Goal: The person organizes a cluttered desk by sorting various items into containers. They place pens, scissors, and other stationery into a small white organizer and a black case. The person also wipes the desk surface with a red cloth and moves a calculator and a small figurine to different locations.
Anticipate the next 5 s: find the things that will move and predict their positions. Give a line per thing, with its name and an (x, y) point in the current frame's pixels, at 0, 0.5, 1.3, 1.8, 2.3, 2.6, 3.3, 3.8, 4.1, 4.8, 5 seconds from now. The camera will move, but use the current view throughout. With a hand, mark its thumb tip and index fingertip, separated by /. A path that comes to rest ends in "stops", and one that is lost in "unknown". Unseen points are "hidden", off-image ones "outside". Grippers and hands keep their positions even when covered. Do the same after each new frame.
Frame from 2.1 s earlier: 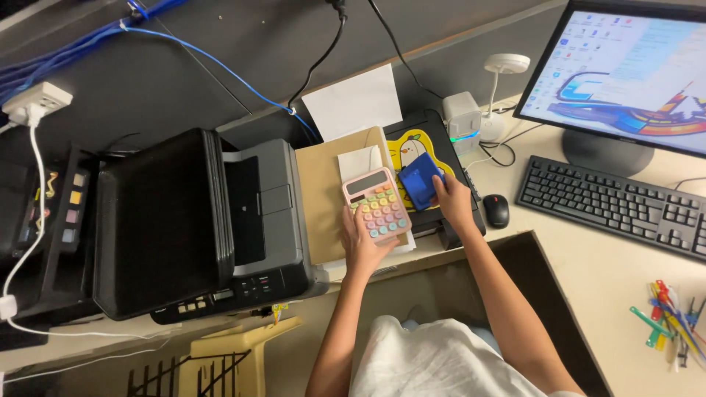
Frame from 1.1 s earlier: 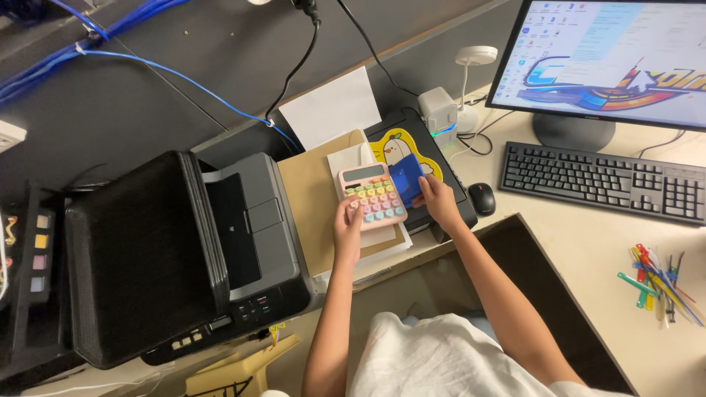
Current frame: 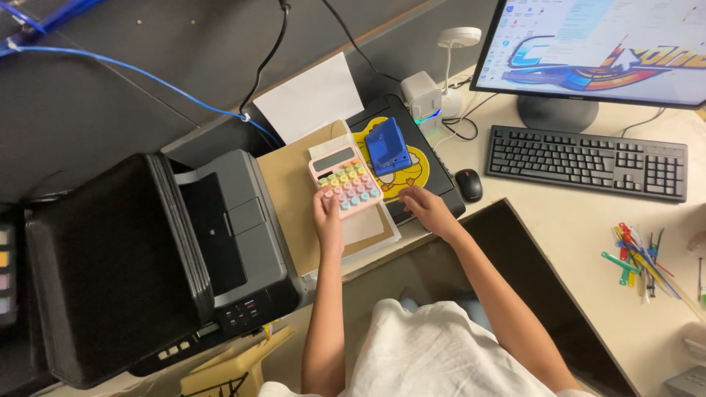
pink calculator with pastel keys: (345, 181) (346, 181) (370, 207) stops
left hand: (334, 195)/(331, 188) (353, 198)/(347, 183) (677, 324)/(693, 312) outside outside outside outside outside outside outside outside
right hand: (406, 199)/(401, 195) (411, 205)/(408, 196) outside outside outside outside outside outside outside outside outside

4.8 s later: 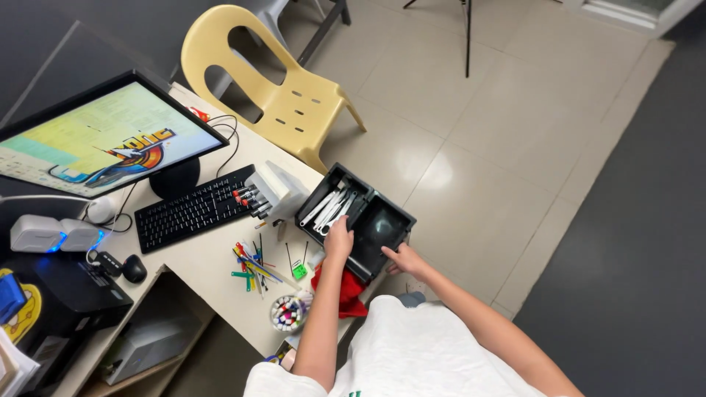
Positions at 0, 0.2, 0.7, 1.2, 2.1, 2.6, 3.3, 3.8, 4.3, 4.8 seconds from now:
open black case with scissors: (355, 222) (356, 214) (351, 210) (352, 199) stops
translucent white marker organizer: (271, 193) (271, 193) (271, 193) (271, 193) (259, 167) (250, 157) (257, 158) (276, 150) (278, 160) (278, 172)
left hand: (352, 229)/(346, 214) (353, 221)/(347, 205) (351, 212)/(346, 196) (309, 176)/(296, 176) (283, 126)/(266, 134) (270, 107)/(259, 115) (270, 144)/(266, 146) (280, 158)/(266, 175) (283, 168)/(261, 187) (280, 178)/(256, 201)
right hand: (383, 247)/(386, 248) (389, 232)/(392, 242) (401, 185)/(406, 194) (332, 149)/(318, 149) (256, 149)/(250, 154) (249, 142)/(226, 144) (266, 148)/(224, 146) (260, 134)/(244, 159) (263, 148)/(252, 170) (259, 168)/(246, 189)

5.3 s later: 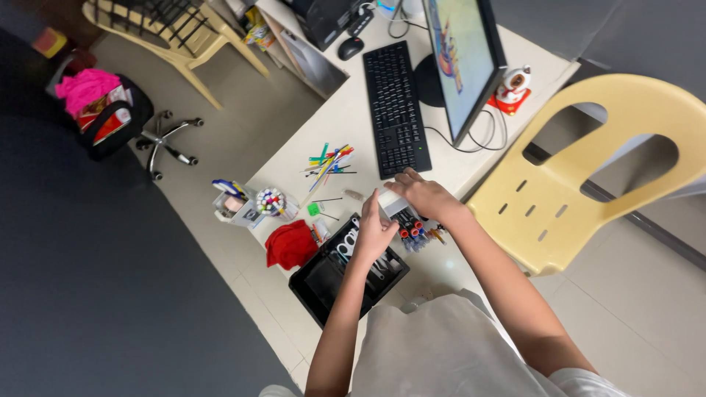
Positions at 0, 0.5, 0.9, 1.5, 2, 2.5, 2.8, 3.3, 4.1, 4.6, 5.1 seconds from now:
red cloth: (290, 244) (290, 244) (290, 244) (286, 245) (283, 245) (318, 181) (436, 130) (624, 33) (546, 67) (537, 58) (519, 22)
translucent white marker organizer: (406, 217) (400, 212) (393, 208) (395, 193) stops
lucky cat figurine on red base: (512, 89) (512, 89) (512, 89) (512, 89) (512, 89) (512, 89) (512, 89) (512, 89) (515, 74) (490, 83) (508, 75)
black cable: (488, 129) (488, 129) (488, 129) (488, 129) (488, 129) (488, 129) (488, 129) (488, 129) (488, 129) (488, 129) (460, 39)
left hand: (395, 221)/(374, 189) (390, 219)/(371, 186) (380, 215)/(356, 190) (309, 250)/(299, 241) (297, 250)/(286, 243) (313, 205)/(315, 184) (425, 164)/(422, 153) (594, 89)/(588, 60) (528, 88)/(522, 61) (524, 68)/(505, 49) (481, 27)/(462, 27)
right hand: (412, 197)/(388, 185) (409, 198)/(385, 181) (402, 192)/(375, 174) (329, 251)/(300, 237) (316, 253)/(294, 233) (336, 174)/(333, 140) (477, 145)/(463, 97) (633, 44)/(660, 6) (553, 64)/(553, 43) (544, 59)/(539, 35) (516, 28)/(508, 6)

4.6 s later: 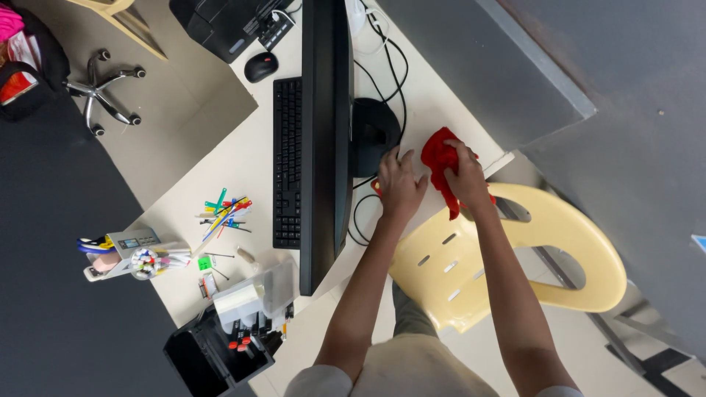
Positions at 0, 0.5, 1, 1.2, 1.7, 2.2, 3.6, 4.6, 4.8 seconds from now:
red cloth: (443, 165) (443, 90) (408, 36) (418, 61) (413, 68) (394, 60) (463, 167) (391, 216) (388, 234)
lucky cat figurine on red base: (386, 183) (408, 176) (408, 176) (408, 176) (408, 176) (408, 176) (402, 181) (401, 181) (396, 190)
black cable: (403, 130) (393, 76) (385, 66) (382, 64) (387, 63) (383, 66) (400, 137) stops
left hand: (423, 178)/(407, 150) (407, 85)/(388, 76) (392, 68)/(386, 69) (388, 64)/(382, 66) (394, 68)/(385, 65) (386, 72)/(374, 63) (408, 192)/(404, 167) (412, 193)/(400, 164) (405, 197)/(400, 170)
right hand: (448, 171)/(449, 141) (438, 108)/(432, 78) (399, 54)/(392, 25) (405, 75)/(406, 60) (398, 94)/(388, 77) (376, 79)/(362, 66) (446, 187)/(434, 171) (378, 231)/(381, 207) (379, 249)/(378, 231)

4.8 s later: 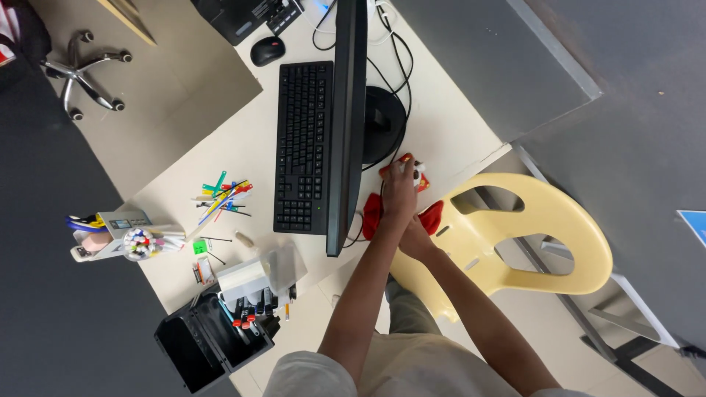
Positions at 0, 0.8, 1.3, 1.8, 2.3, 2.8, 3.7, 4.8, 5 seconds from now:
red cloth: (399, 217) (410, 240) (400, 231) (435, 249) (411, 253) (379, 235) (367, 244) (297, 224) (297, 224)
translucent white marker organizer: (257, 287) (257, 287) (257, 287) (257, 287) (257, 287) (257, 287) (257, 287) (282, 266) (280, 266)
lucky cat figurine on red base: (408, 174) (421, 181) (413, 180) (398, 176) (401, 186) stops
black cable: (407, 121) (407, 121) (407, 121) (407, 121) (375, 226) (378, 223) (376, 221) (372, 216) (372, 216)
left hand: (413, 183)/(410, 157) (427, 192)/(427, 164) (415, 188)/(419, 165) (409, 204)/(399, 168) (372, 251)/(374, 245) (379, 245)/(373, 223) (375, 254)/(366, 233) (240, 300)/(224, 275) (244, 300)/(224, 274)
right hand: (385, 235)/(384, 218) (405, 250)/(397, 240) (392, 242)/(396, 223) (428, 249)/(429, 225) (404, 263)/(412, 241) (373, 241)/(377, 224) (358, 269)/(359, 257) (258, 289)/(267, 267) (258, 300)/(261, 273)

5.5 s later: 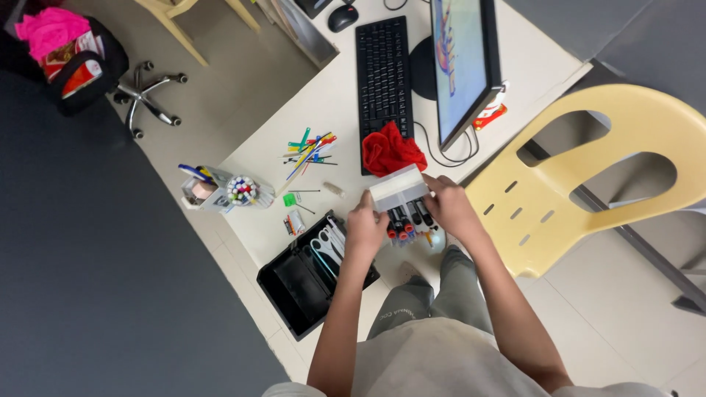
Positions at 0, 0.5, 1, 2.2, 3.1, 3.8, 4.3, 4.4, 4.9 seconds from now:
open black case with scissors: (314, 275) (314, 275) (314, 275) (314, 275) (314, 275) (317, 270) (340, 256) (349, 256) (430, 249)
translucent white marker organizer: (403, 201) (511, 190) (571, 99) (568, 46) stops
left hand: (384, 211)/(371, 189) (499, 188)/(488, 167) (575, 93)/(549, 64) (578, 65)/(546, 31) (388, 236)/(368, 205) (288, 304)/(265, 296) (298, 296)/(290, 294) (303, 287)/(298, 297) (379, 265)/(377, 272)
right hand: (428, 197)/(422, 173) (559, 180)/(560, 156) (650, 60)/(650, 34) (611, 39)/(610, 15) (381, 227)/(378, 211) (351, 252)/(330, 218) (367, 233)/(359, 206) (378, 231)/(372, 203) (472, 231)/(471, 202)

